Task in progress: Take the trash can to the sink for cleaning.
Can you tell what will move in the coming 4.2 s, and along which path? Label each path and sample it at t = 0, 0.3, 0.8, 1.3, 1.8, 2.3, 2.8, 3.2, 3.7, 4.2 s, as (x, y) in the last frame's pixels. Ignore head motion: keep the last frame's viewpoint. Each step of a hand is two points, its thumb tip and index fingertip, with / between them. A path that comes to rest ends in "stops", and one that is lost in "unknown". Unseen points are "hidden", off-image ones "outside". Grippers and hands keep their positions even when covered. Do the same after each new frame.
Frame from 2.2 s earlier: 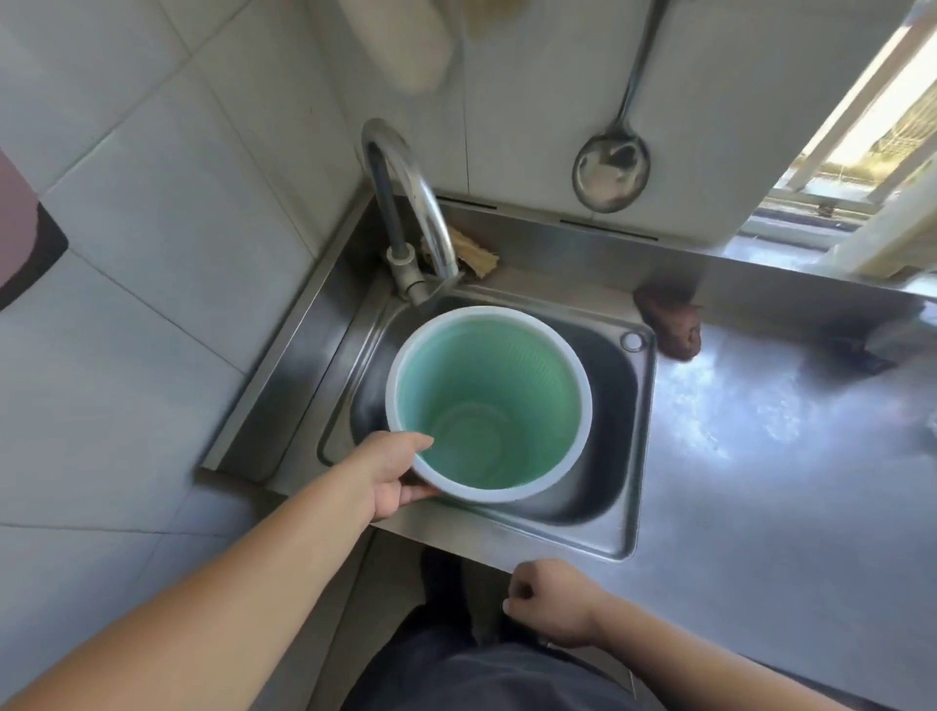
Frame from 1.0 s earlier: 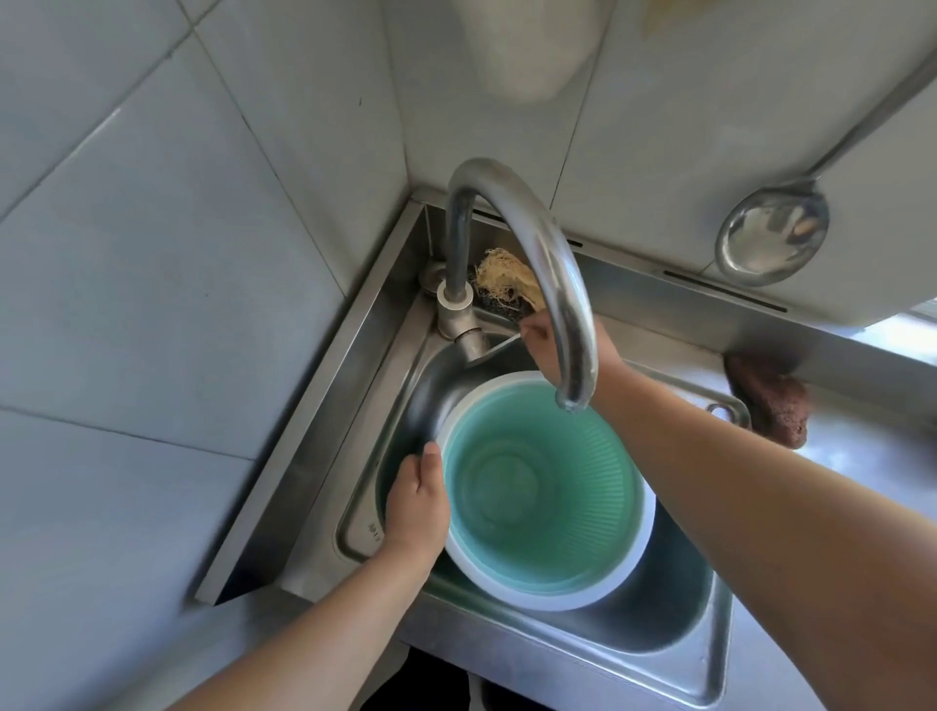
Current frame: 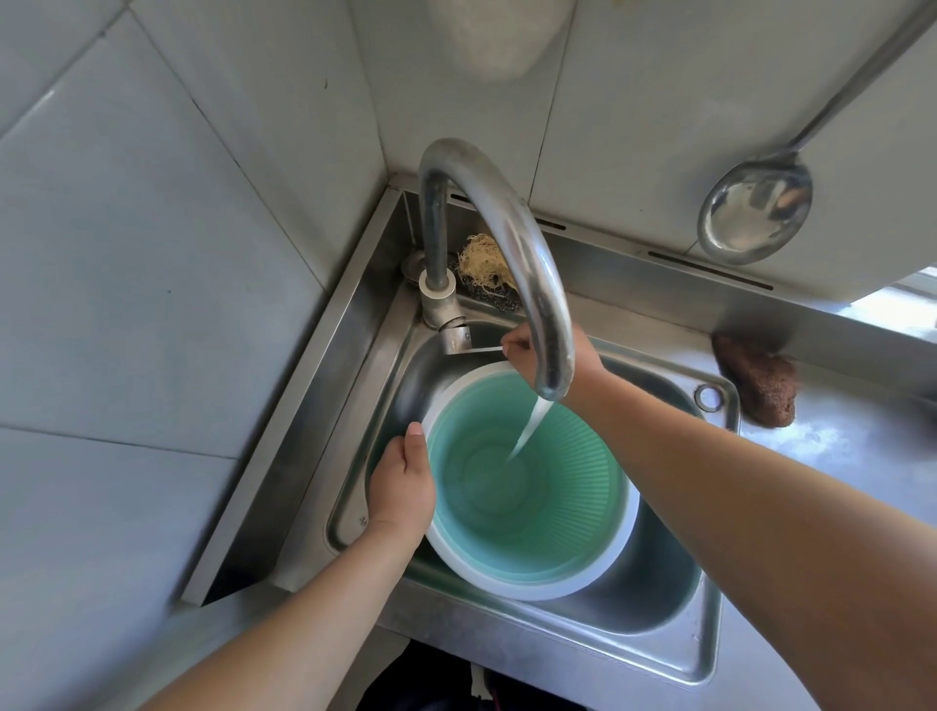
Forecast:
green trash can with white rim: (527, 481) (527, 481) (527, 480) (528, 480) (528, 480) (528, 480) (531, 481) (593, 474) (589, 488) (572, 480)
left hand: (411, 423)/(429, 448) (411, 422)/(429, 449) (412, 422)/(430, 449) (412, 423)/(429, 447) (412, 424)/(429, 447) (412, 425)/(429, 441) (436, 410)/(449, 428) (482, 389)/(492, 408) (468, 409)/(487, 425) (452, 411)/(471, 425)
right hand: (520, 357)/(508, 358) (517, 354)/(511, 355) (518, 352)/(511, 352) (515, 353)/(509, 353) (517, 338)/(512, 333) (523, 318)/(522, 309) (618, 505)/(634, 533) (714, 474)/(720, 524) (720, 478)/(715, 529) (711, 464)/(696, 505)

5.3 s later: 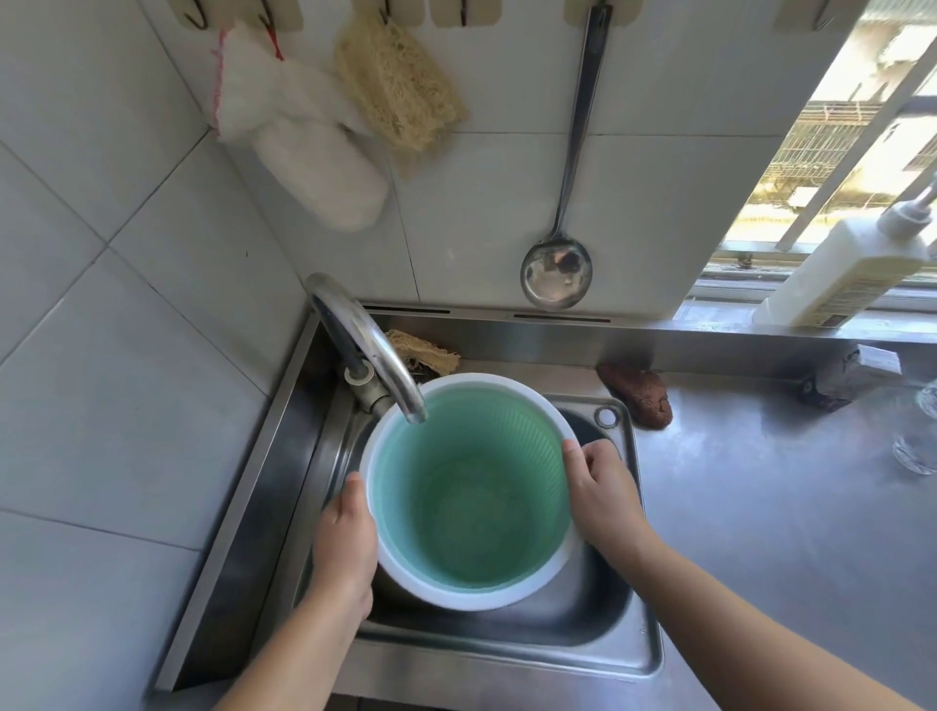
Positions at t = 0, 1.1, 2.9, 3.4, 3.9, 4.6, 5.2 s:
green trash can with white rim: (470, 493) (483, 484) (614, 552) (630, 551) (640, 557) (630, 560) (514, 498)
left hand: (356, 476)/(382, 487) (370, 472)/(393, 482) (493, 540)/(492, 522) unknown
right hand: (571, 439)/(577, 473) (579, 424)/(588, 459) (582, 369)/(607, 399) (636, 399)/(618, 406) (602, 395)/(588, 394) (572, 387)/(573, 402) (563, 386)/(573, 395)

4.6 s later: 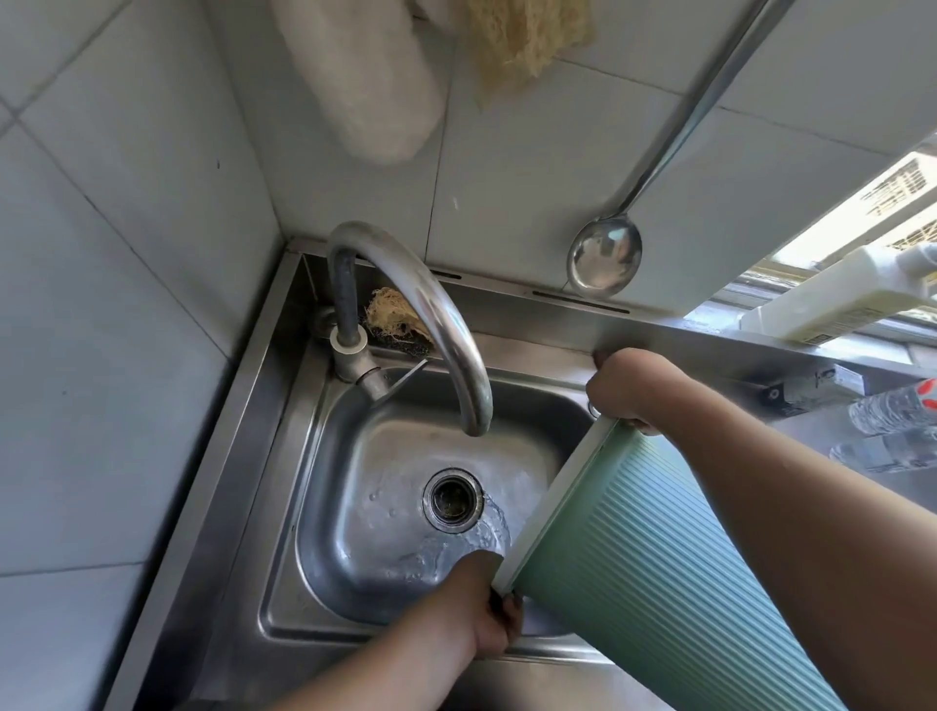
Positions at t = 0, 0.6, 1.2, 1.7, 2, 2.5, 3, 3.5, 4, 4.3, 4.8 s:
green trash can with white rim: (666, 579) (551, 510) (489, 512) (484, 513) (492, 516) (492, 520) (497, 520) (499, 518) (527, 532) stops
reddish-brown cleaning cloth: (603, 359) (603, 359) (603, 359) (606, 378) (603, 376) (515, 472) (429, 427) (408, 561) (471, 571) (458, 475) (410, 575)
left hand: (513, 581)/(521, 575) (433, 484)/(458, 493) (394, 461)/(401, 492) (395, 470)/(401, 508) (407, 472)/(409, 512) (410, 477)/(410, 509) (422, 472)/(427, 510) (426, 460)/(426, 494) (477, 460)/(461, 499) (484, 463)/(467, 501) (490, 471)/(472, 507)
right hand: (618, 392)/(608, 404) (620, 395)/(624, 403) (603, 468)/(606, 464) (620, 399)/(632, 375) (625, 393)/(625, 373) (553, 458)/(546, 469) (497, 411)/(468, 418) (425, 509)/(421, 535) (512, 566)/(500, 561) (492, 492)/(484, 484) (442, 574)/(436, 573)

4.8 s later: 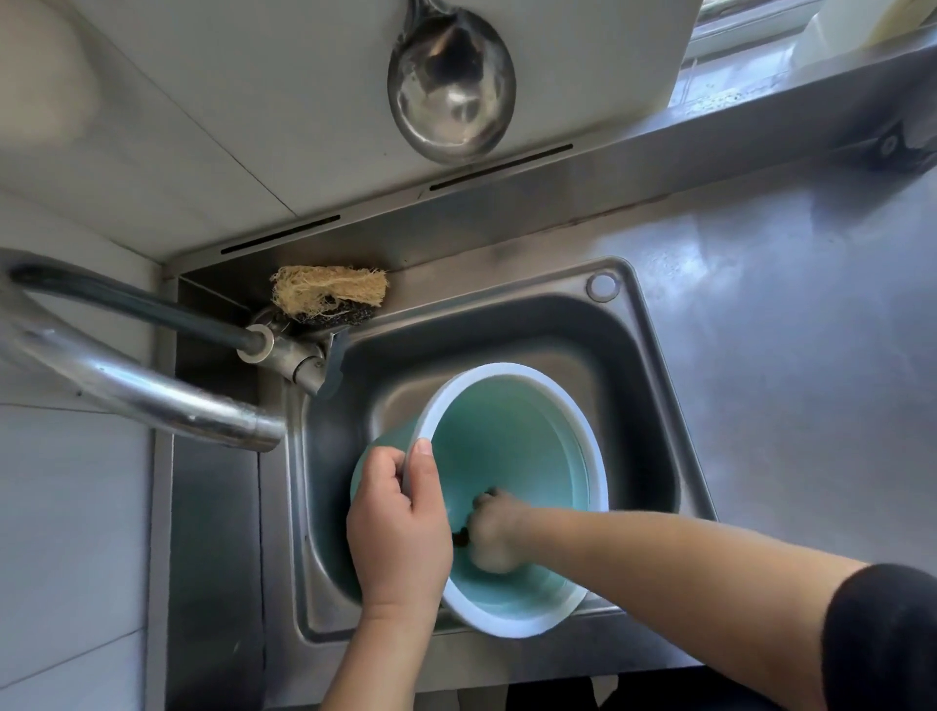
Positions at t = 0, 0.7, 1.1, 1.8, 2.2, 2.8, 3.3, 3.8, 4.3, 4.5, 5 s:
green trash can with white rim: (490, 495) (454, 484) (448, 504) (451, 516) (454, 517) (435, 517) (471, 527) (466, 519) (470, 532) (473, 533) (448, 544)
reddish-brown cleaning cloth: (463, 537) (410, 489) (385, 466) (406, 563) (374, 470) (418, 468) (399, 560) (462, 569) (481, 553) (414, 599) (334, 561)
left hand: (418, 443)/(412, 491) (336, 452)/(353, 474) (341, 482)/(356, 505) (339, 500)/(353, 522) (341, 504)/(353, 520) (307, 512)/(331, 520) (368, 503)/(379, 533) (369, 475)/(376, 514) (374, 481)/(380, 515) (376, 483)/(379, 523) (341, 501)/(350, 544)
right hand: (471, 539)/(475, 535) (363, 517)/(354, 490) (386, 522)/(371, 502) (391, 558)/(398, 572) (367, 497)/(362, 479) (429, 490)/(418, 453) (369, 529)/(365, 542) (484, 551)/(481, 541) (512, 543)/(498, 528) (418, 567)/(435, 577) (405, 451)/(399, 445)

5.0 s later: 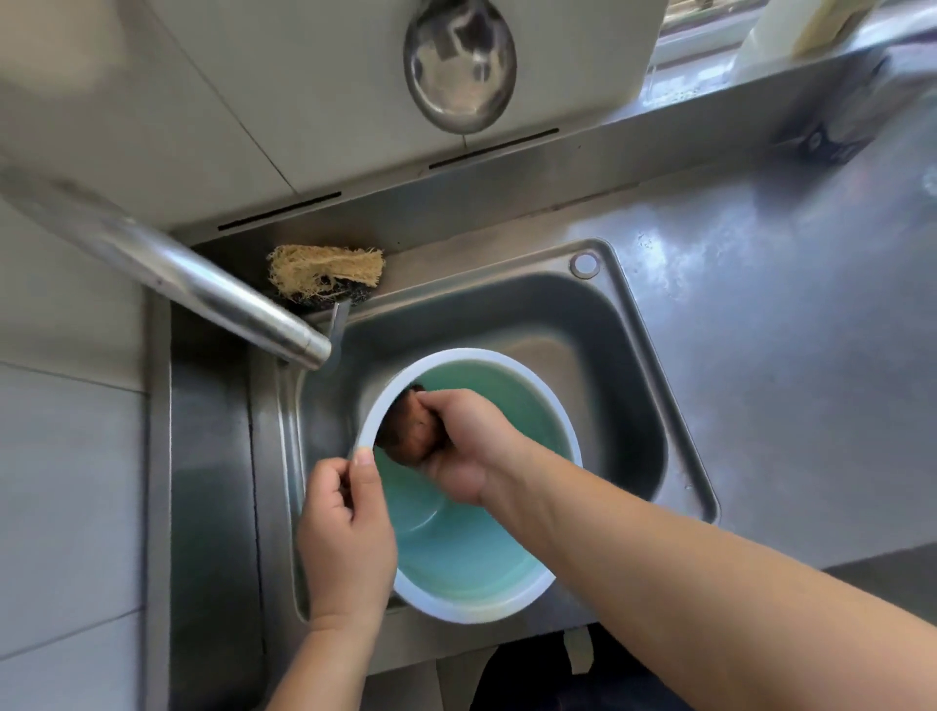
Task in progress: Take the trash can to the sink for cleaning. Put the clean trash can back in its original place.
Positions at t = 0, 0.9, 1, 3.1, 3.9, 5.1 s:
green trash can with white rim: (466, 487) (460, 478) (462, 477) outside outside outside
reddish-brown cleaning cloth: (408, 427) (608, 178) (597, 183) outside hidden hidden
left hand: (359, 451)/(369, 492) (351, 447)/(365, 483) (353, 450)/(366, 487) outside outside outside
right hand: (413, 411)/(408, 403) (626, 209)/(615, 207) (617, 226)/(612, 215) outside outside outside

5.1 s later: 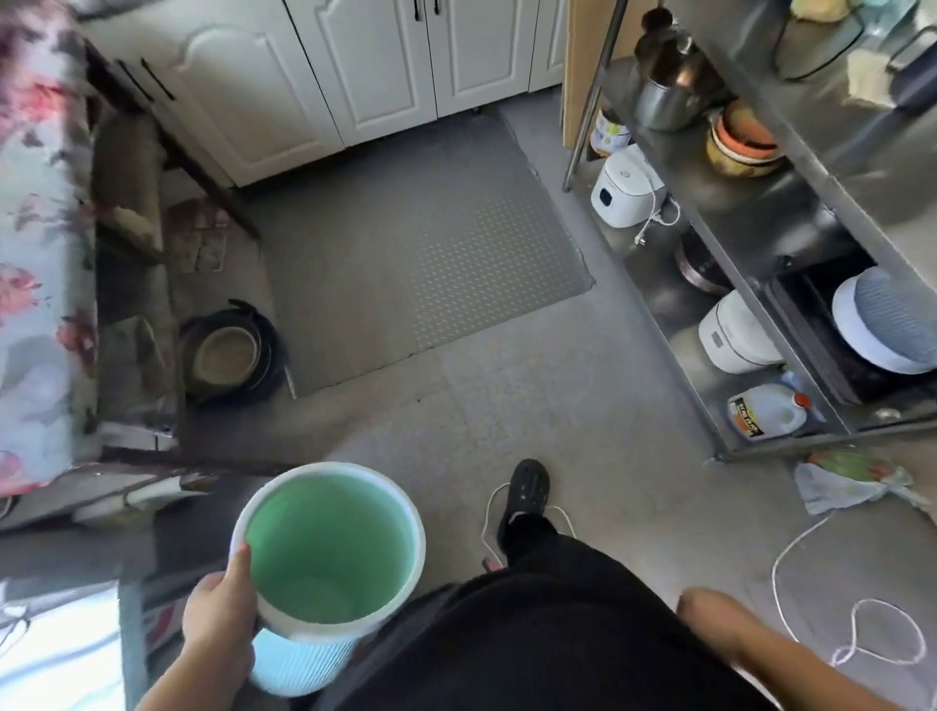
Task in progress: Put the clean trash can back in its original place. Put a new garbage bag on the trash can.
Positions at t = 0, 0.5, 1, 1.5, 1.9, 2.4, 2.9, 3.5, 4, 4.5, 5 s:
green trash can with white rim: (326, 567) (332, 342) (300, 149) (371, 25) outside (475, 36) (513, 83) (512, 114) stops
left hand: (240, 540)/(260, 579) (242, 353)/(259, 388) (236, 152)/(251, 195) (303, 38)/(312, 77) outside/(366, 18) (430, 41)/(435, 69) (479, 87)/(485, 101) (477, 117)/(482, 137) (468, 147)/(470, 152) (478, 51)/(477, 65) (442, 7)/(440, 16)
right hand: (685, 628)/(706, 646) (551, 302)/(563, 310) (577, 252)/(582, 256) (597, 128)/(605, 118) (561, 27)/(566, 25) (529, 105)/(533, 107) (522, 159)/(527, 156) (517, 155)/(521, 157) (521, 151)/(525, 156) (545, 47)/(547, 57) (559, 30)/(561, 38)

